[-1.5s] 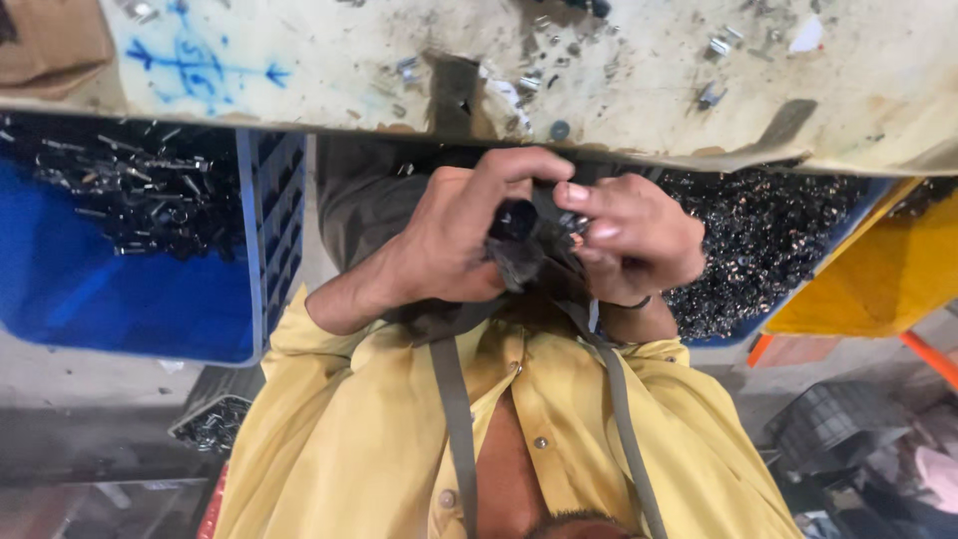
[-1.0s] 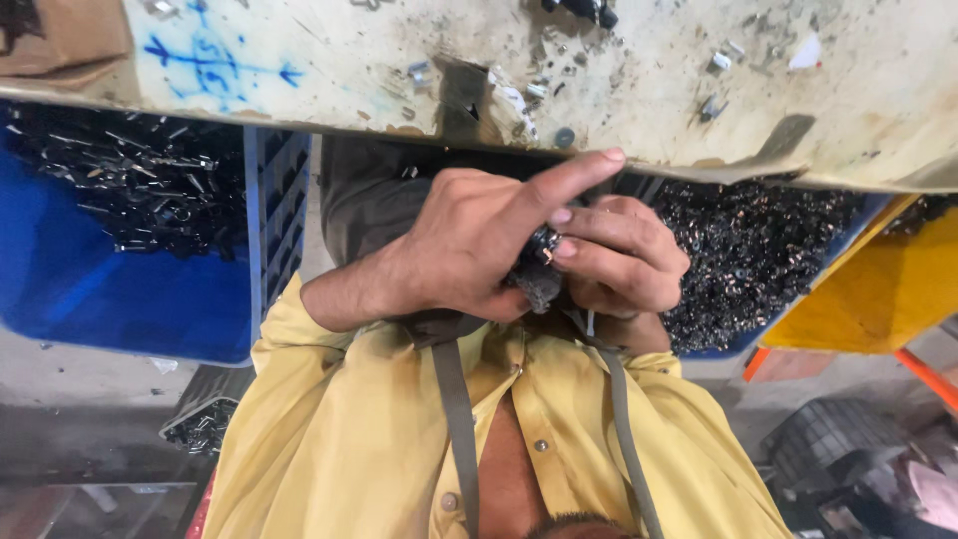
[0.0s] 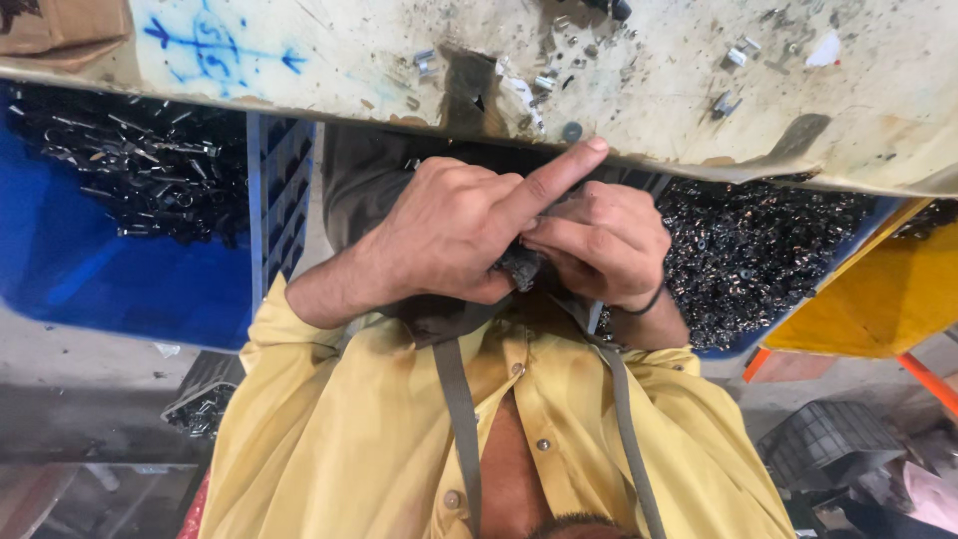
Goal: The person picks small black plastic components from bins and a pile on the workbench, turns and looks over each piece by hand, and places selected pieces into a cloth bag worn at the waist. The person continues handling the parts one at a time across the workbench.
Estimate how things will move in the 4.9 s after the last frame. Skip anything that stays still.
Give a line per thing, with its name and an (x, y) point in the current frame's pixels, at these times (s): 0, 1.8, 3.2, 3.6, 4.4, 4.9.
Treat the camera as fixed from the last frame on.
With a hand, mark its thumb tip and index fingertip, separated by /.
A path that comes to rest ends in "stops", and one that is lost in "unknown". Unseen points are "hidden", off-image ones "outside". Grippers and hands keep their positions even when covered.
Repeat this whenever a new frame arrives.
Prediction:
black cylindrical plastic housing: hidden hidden outside (527, 215) hidden hidden
few small black contact inserts: hidden (579, 207) (635, 214) (596, 237) (700, 123) (626, 211)
left hand: (501, 269)/(583, 143) (475, 120)/(462, 75) (468, 61)/(492, 6) (548, 249)/(559, 173) (280, 195)/(200, 74) (539, 11)/outside
right hand: (521, 231)/(537, 225) (612, 209)/(611, 168) (667, 211)/(642, 163) (613, 243)/(628, 200) (698, 147)/(693, 96) (667, 198)/(624, 188)

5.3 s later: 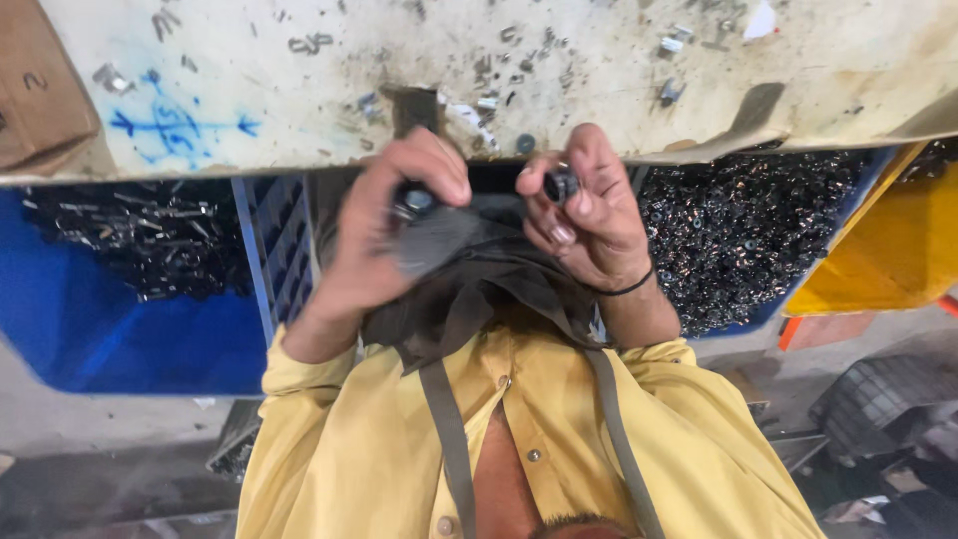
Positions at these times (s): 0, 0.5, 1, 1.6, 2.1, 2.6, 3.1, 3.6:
black cylindrical plastic housing: (413, 201) (506, 263) hidden hidden hidden hidden hidden hidden
black cylindrical plastic housing: hidden hidden hidden hidden (383, 97) (507, 198) (506, 229) (525, 246)
few small black contact inserts: (560, 184) hidden hidden (548, 190) (588, 121) hidden hidden hidden
left hand: (475, 221)/(451, 180) (496, 293)/(546, 160) (442, 309)/(499, 176) unknown
right hand: (584, 195)/(581, 175) (522, 255)/(522, 246) (491, 265)/(472, 257) (579, 205)/(535, 186) (624, 129)/(588, 86) (539, 207)/(542, 201) (516, 233)/(524, 229) (541, 246)/(545, 248)

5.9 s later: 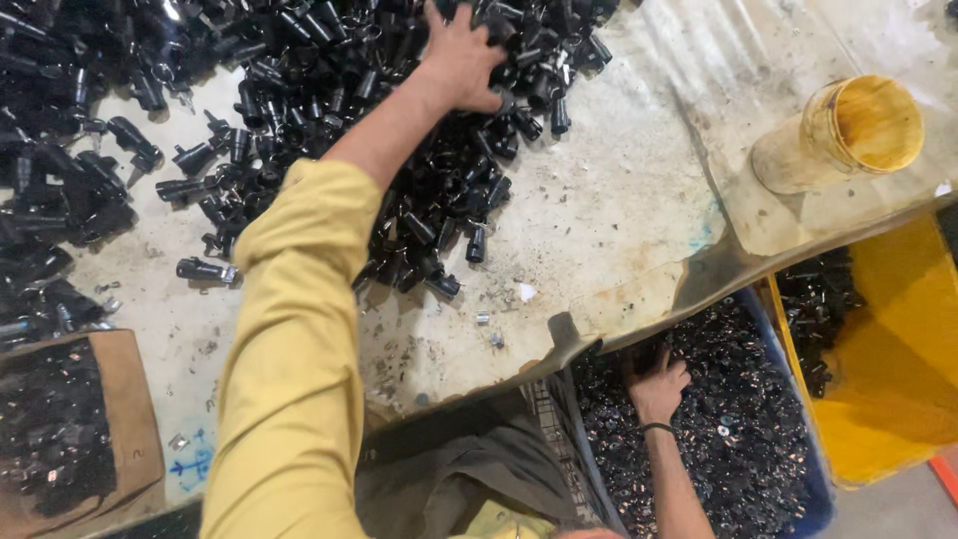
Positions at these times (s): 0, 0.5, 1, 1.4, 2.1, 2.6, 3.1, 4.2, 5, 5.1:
black cylindrical plastic housing: hidden hidden hidden hidden (411, 316) (398, 449) outside (325, 495) outside outside
handful of small black contact inserts: hidden (696, 392) (739, 416) (742, 420) (721, 412) (566, 392) (499, 443) (462, 475) outside outside
pile of black plastic housings: (389, 120) (340, 203) (319, 216) (314, 225) (304, 240) stops
left hand: (520, 107)/(520, 43) (421, 212)/(433, 162) (489, 282)/(530, 274) (412, 326)/(472, 299) (399, 305)/(448, 314) (436, 456)/(424, 444) outside (360, 487)/(338, 463) outside/(375, 472) outside/(374, 461)
right hand: (619, 344)/(669, 323) (690, 372)/(702, 362) (773, 409)/(764, 391) (769, 392)/(758, 378) (750, 381)/(735, 367) (573, 364)/(558, 355) (498, 409)/(471, 412) (458, 436)/(447, 441) outside outside

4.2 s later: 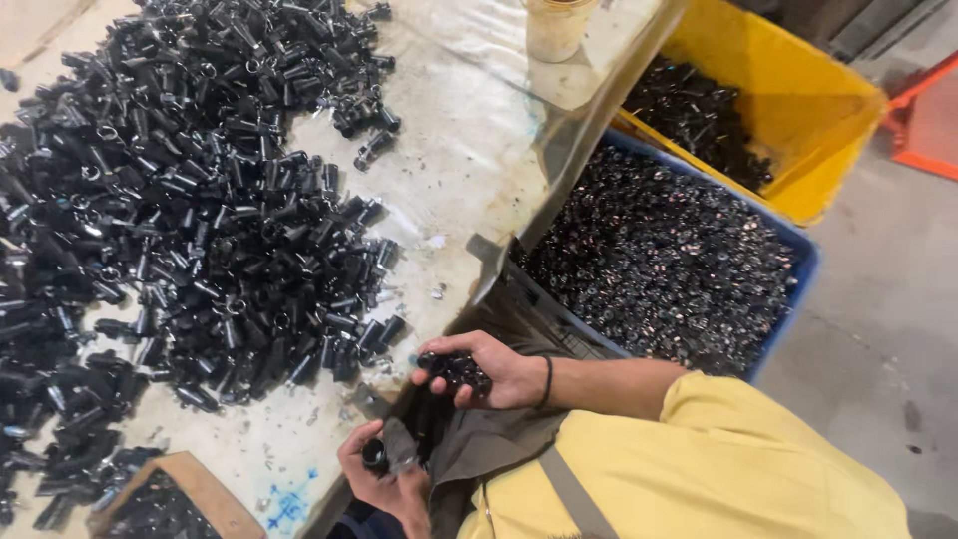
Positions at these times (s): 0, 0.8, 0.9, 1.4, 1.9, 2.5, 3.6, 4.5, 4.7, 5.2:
black cylindrical plastic housing: (376, 454) (402, 465) (406, 460) hidden hidden hidden hidden hidden hidden hidden
black cylindrical plastic housing: hidden hidden hidden hidden hidden (286, 393) (391, 410) hidden hidden (404, 402)
handful of small black contact inserts: (455, 370) (448, 447) (444, 440) (441, 401) (436, 321) (455, 338) hidden hidden hidden hidden
left hand: (399, 434)/(371, 427) (427, 456)/(385, 400) (429, 446)/(382, 396) (458, 429)/(392, 377) outside (283, 381)/(282, 383) (414, 394)/(376, 357) (437, 397)/(395, 342) (442, 395)/(397, 338) (426, 386)/(388, 348)
right hand: (432, 345)/(429, 355) (417, 470)/(405, 459) (416, 466)/(402, 460) (441, 413)/(420, 422) (432, 301)/(412, 309) (447, 312)/(442, 320) (405, 387)/(393, 382) (415, 391)/(408, 386) (419, 388)/(410, 385) (410, 376)/(401, 375)

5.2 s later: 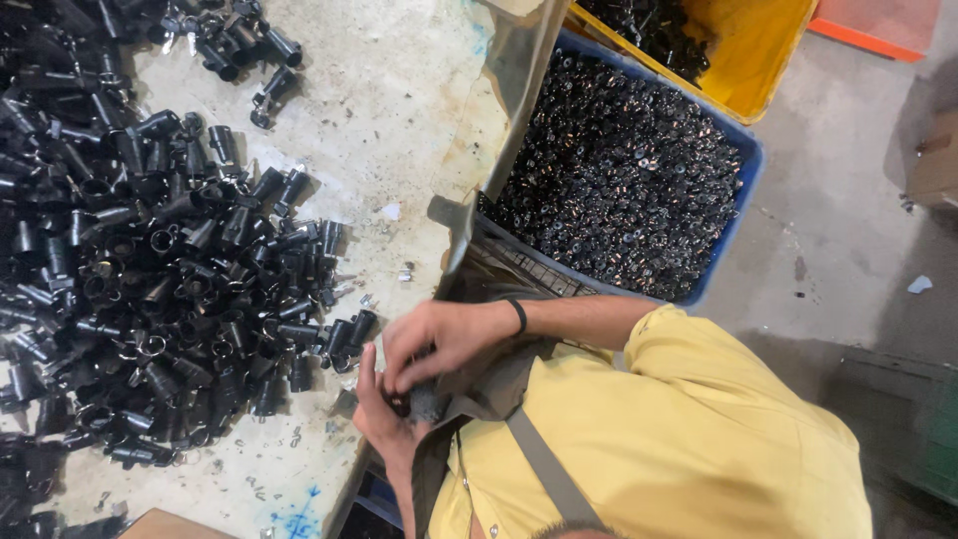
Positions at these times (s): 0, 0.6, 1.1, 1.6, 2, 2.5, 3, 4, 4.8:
black cylindrical plastic housing: (400, 404) (371, 381) (363, 388) (360, 392) (360, 386) (360, 385) (359, 384) (364, 385) hidden
handful of small black contact inserts: hidden (399, 267) (401, 259) (404, 261) (403, 262) (402, 263) (401, 262) (406, 261) (421, 272)
left hand: (418, 380)/(367, 351) (377, 368)/(374, 357) (373, 382)/(364, 361) (384, 377)/(365, 360) (369, 400)/(366, 361) (360, 381)/(365, 361) (373, 402)/(364, 360) (363, 382)/(365, 360) (392, 523)/(368, 529)
right hand: (407, 389)/(396, 389) (369, 279)/(366, 274) (373, 273)/(368, 270) (373, 272)/(369, 271) (372, 275)/(367, 271) (374, 275)/(367, 274) (375, 274)/(368, 273) (381, 276)/(376, 273) (402, 243)/(378, 254)

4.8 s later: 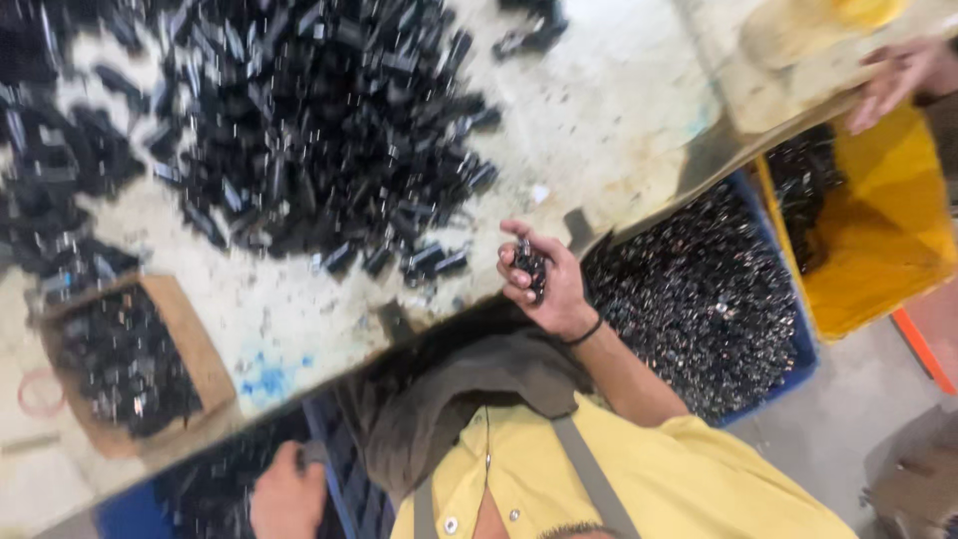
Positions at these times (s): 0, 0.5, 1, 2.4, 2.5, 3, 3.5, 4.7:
black cylindrical plastic housing: hidden hidden hidden hidden (342, 287) (464, 360) (433, 372) hidden
handful of small black contact inserts: (530, 266) (526, 299) (524, 316) (507, 321) (512, 319) (498, 335) hidden hidden
left hand: (324, 449)/(298, 439) (448, 315)/(434, 261) (428, 302)/(417, 279) (345, 295)/(339, 270) (342, 293)/(323, 282) (478, 362)/(461, 333) (456, 370)/(437, 343) (379, 398)/(366, 330)
right hand: (534, 233)/(508, 227) (535, 252)/(495, 274) (531, 303)/(524, 293) (513, 295)/(478, 286) (521, 293)/(494, 297) (484, 341)/(477, 323) (461, 379)/(453, 348) (470, 359)/(453, 338)

